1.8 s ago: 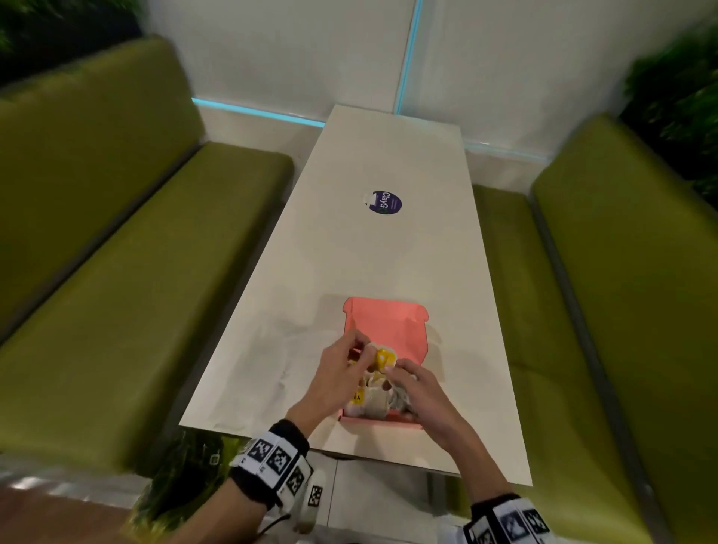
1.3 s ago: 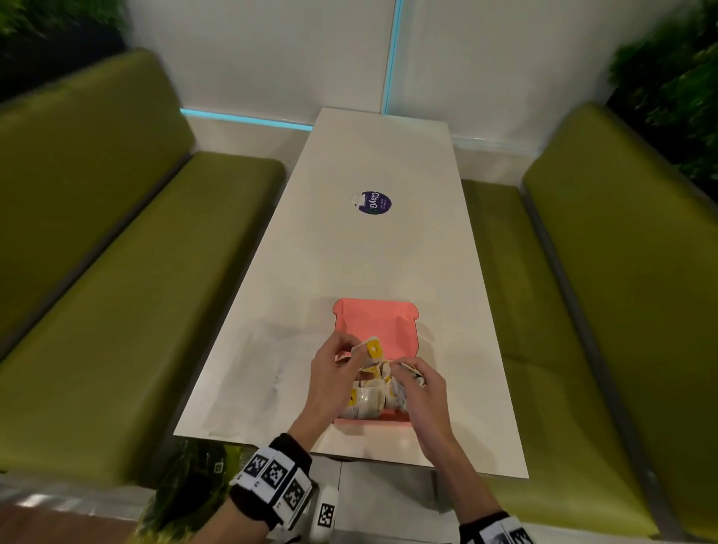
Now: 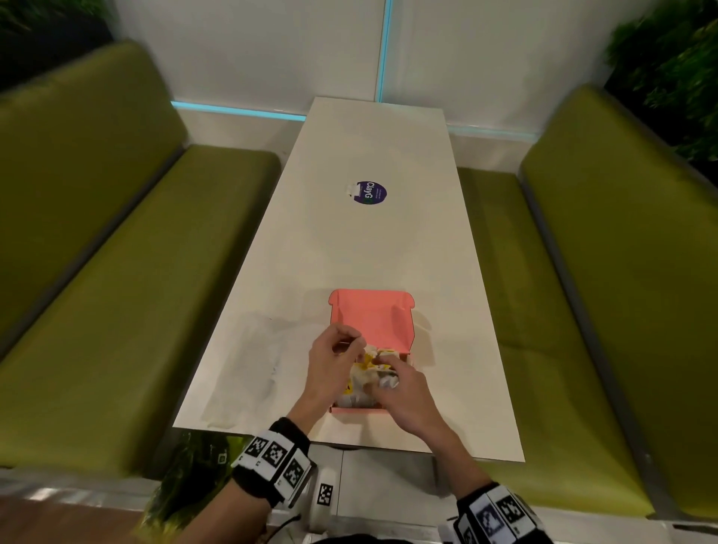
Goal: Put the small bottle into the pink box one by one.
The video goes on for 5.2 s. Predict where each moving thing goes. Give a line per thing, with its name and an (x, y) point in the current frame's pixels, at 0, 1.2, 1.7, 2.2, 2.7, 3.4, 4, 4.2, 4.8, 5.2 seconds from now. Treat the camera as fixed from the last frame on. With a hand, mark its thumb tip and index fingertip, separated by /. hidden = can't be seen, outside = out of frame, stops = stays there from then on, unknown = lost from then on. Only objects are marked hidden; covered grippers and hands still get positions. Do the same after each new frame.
white tea bag with yellow tag: (366, 359) (369, 349) (360, 353) (361, 355) (350, 347) (355, 337) (358, 340) (362, 339) (357, 334) (373, 349)
bunch of yellow-tagged tea bags: (388, 379) (402, 367) (414, 359) (406, 358) (414, 358) (390, 379) (390, 378) (388, 386) (402, 387) (408, 338)
left hand: (359, 342)/(358, 342) (365, 353)/(361, 348) (358, 346)/(347, 343) (369, 350)/(352, 348) (347, 346)/(342, 346) (346, 342)/(349, 336) (350, 344)/(348, 339) (350, 342)/(352, 341) (348, 337)/(344, 333) (379, 349)/(378, 336)
right hand: (365, 383)/(369, 360) (374, 356)/(366, 355) (391, 349)/(387, 347) (380, 349)/(378, 353) (386, 355)/(384, 361) (367, 372)/(357, 364) (367, 369)/(360, 367) (365, 372)/(353, 364) (376, 384)/(364, 365) (382, 338)/(383, 344)

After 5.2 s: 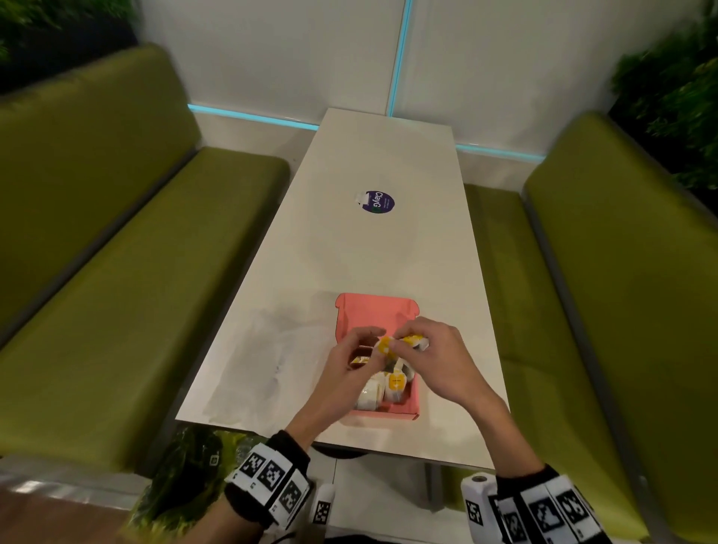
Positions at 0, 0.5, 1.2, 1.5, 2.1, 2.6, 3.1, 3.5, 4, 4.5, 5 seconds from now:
white tea bag with yellow tag: (385, 347) (388, 377) (390, 377) (391, 375) (394, 384) stops
white tea bag with yellow tag: hidden hidden hidden hidden hidden hidden (391, 357) (378, 343) (379, 348) (377, 351) (372, 348)
bunch of yellow-tagged tea bags: (415, 341) (413, 376) (405, 382) (406, 383) (408, 386) (409, 372) (414, 372) (418, 362) (415, 360) (420, 366) (403, 378)
left hand: (387, 350)/(386, 337) (382, 386)/(384, 371) (399, 419)/(400, 395) (396, 421)/(398, 406) (394, 392)/(393, 387) (401, 372)/(414, 355) (381, 356)/(384, 353) (368, 342)/(365, 338) (367, 341)/(370, 345) (363, 341)/(366, 349) (365, 334)/(368, 336)
right hand: (390, 339)/(391, 345) (400, 373)/(397, 375) (397, 377)/(396, 374) (394, 390)/(389, 385) (405, 361)/(399, 368) (421, 337)/(392, 349) (415, 349)/(397, 359) (397, 353)/(395, 342) (391, 350)/(387, 351) (395, 357)/(393, 357) (381, 371)/(378, 369)

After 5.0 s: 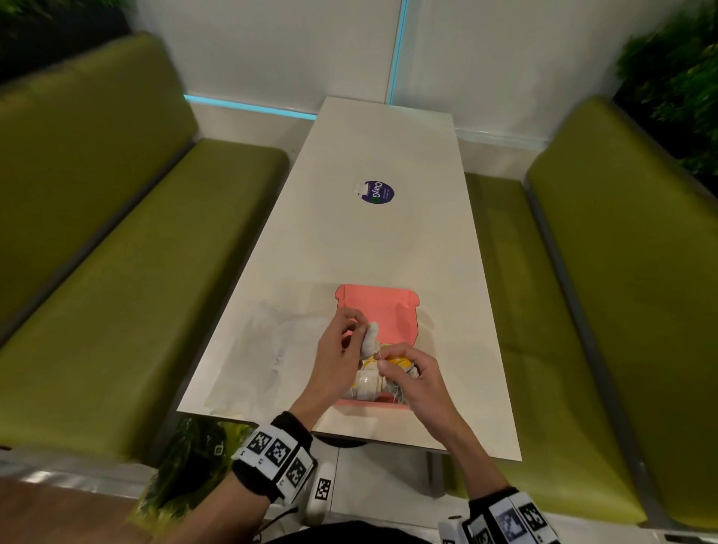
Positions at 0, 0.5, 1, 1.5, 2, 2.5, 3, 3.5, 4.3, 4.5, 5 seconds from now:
white tea bag with yellow tag: (370, 339) (373, 336) (378, 338) (386, 337) (386, 338) (381, 331) (385, 344) (387, 350) (394, 353) (393, 353) (390, 372)
bunch of yellow-tagged tea bags: (402, 368) (396, 375) (403, 377) (408, 372) (409, 371) (403, 388) (415, 339) (419, 341) (436, 340) (438, 354) (410, 378)
left hand: (363, 325)/(366, 327) (369, 327)/(373, 327) (369, 327)/(372, 327) (378, 333)/(377, 331) (377, 340)/(381, 337) (373, 333)/(370, 328) (384, 345)/(380, 328) (394, 353)/(395, 355) (393, 357)/(394, 351) (390, 357)/(387, 352) (375, 377)/(376, 373)
right hand: (380, 362)/(376, 360) (374, 374)/(368, 361) (382, 374)/(373, 358) (387, 371)/(383, 359) (386, 367)/(381, 362) (380, 391)/(375, 357) (393, 334)/(390, 336) (397, 339)/(394, 343) (416, 338)/(407, 330) (413, 347)/(411, 342) (393, 382)/(396, 385)

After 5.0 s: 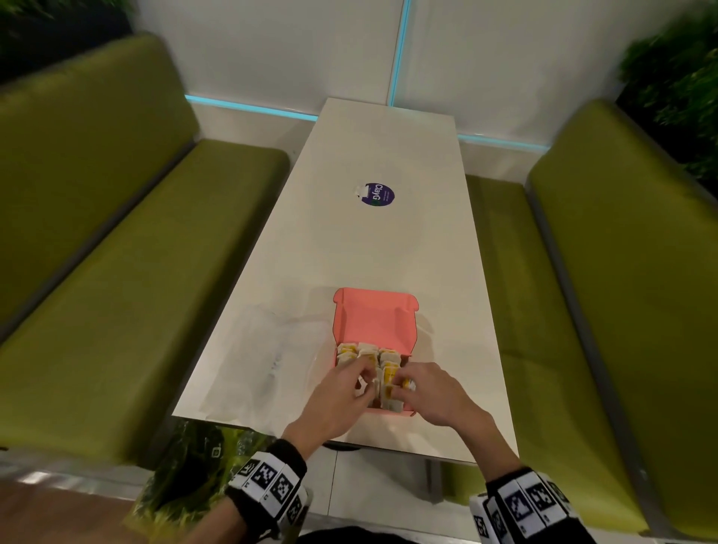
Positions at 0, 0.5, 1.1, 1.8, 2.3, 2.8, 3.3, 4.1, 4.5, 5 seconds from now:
white tea bag with yellow tag: hidden hidden hidden (398, 359) (386, 346) (378, 351) (384, 350) (383, 355) (387, 361) (390, 385)
bunch of yellow-tagged tea bags: (408, 385) (406, 370) (406, 368) (407, 366) (402, 366) (415, 357) (420, 356) (414, 368) (415, 375) hidden
left hand: (373, 383)/(374, 380) (393, 415)/(395, 394) (392, 418)/(397, 401) (393, 362)/(395, 358) (384, 349)/(380, 349) (370, 336)/(372, 339) (366, 353)/(365, 343) (381, 346)/(383, 350) (384, 349)/(387, 351) (377, 377)/(377, 374)
right hand: (392, 388)/(394, 392) (393, 365)/(398, 365) (392, 388)/(388, 386) (379, 377)/(387, 336) (372, 377)/(391, 334) (390, 347)/(385, 343) (397, 343)/(394, 349) (386, 359)/(380, 352) (388, 366)/(385, 367) (395, 387)/(394, 391)

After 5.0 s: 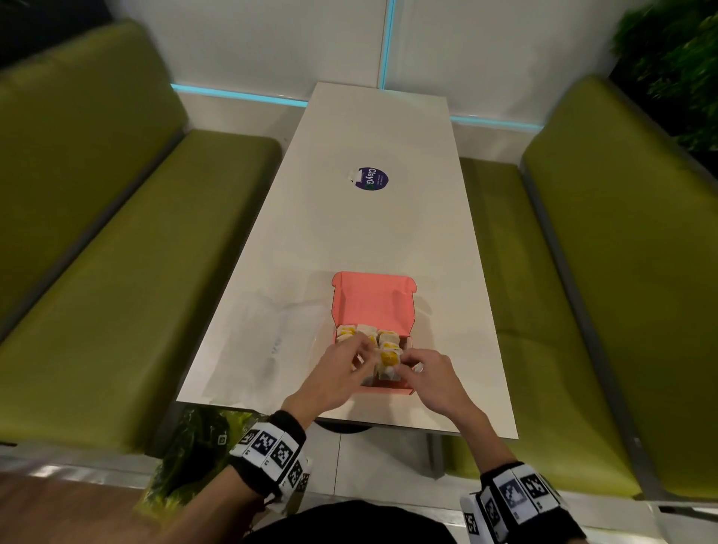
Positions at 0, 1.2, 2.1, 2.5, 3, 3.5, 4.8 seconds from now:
white tea bag with yellow tag: hidden hidden hidden (390, 342) (372, 321) (382, 313) (386, 313)
bunch of yellow-tagged tea bags: hidden hidden (410, 352) (404, 350) (395, 351) (410, 334) (401, 346)
left hand: (375, 355)/(375, 352) (389, 395)/(397, 384) (396, 352)/(405, 339) (384, 339)/(385, 342) (355, 321)/(359, 321) (352, 324)/(355, 318) (365, 323)/(368, 323)
right hand: (394, 365)/(393, 369) (397, 372)/(386, 365) (423, 318)/(392, 328) (411, 315)/(388, 325) (388, 320)/(379, 325) (391, 311)/(390, 312) (383, 322)/(381, 323)

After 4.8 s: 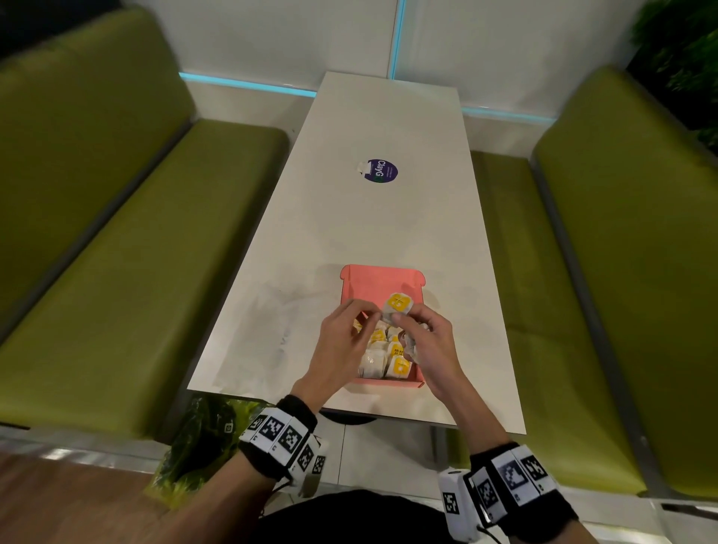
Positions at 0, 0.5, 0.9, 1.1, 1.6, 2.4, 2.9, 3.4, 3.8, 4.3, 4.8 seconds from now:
white tea bag with yellow tag: (397, 306) (395, 305) (394, 305) (397, 304) (387, 321) (397, 319) (400, 354) (406, 364) (400, 364) (402, 370) (404, 373)
bunch of yellow-tagged tea bags: (412, 340) (409, 342) (409, 341) (410, 339) (416, 350) (428, 336) (422, 357) (447, 341) (424, 336) (415, 343) (424, 343)
left hand: (376, 316)/(379, 316) (382, 324)/(382, 321) (383, 329)/(386, 323) (373, 317)/(372, 306) (391, 315)/(390, 318) (394, 326)/(397, 314) (390, 355)/(388, 340) (403, 364)/(408, 349) (391, 368)/(394, 354) (393, 375)/(395, 362) (393, 377)/(398, 360)
right hand: (394, 315)/(392, 316) (397, 313)/(393, 315) (394, 308)/(390, 309) (397, 311)/(392, 308) (392, 344)/(389, 338) (402, 324)/(397, 330) (400, 359)/(388, 351) (430, 341)/(429, 345) (410, 332)/(411, 331) (414, 337)/(418, 340) (414, 338)/(418, 333)

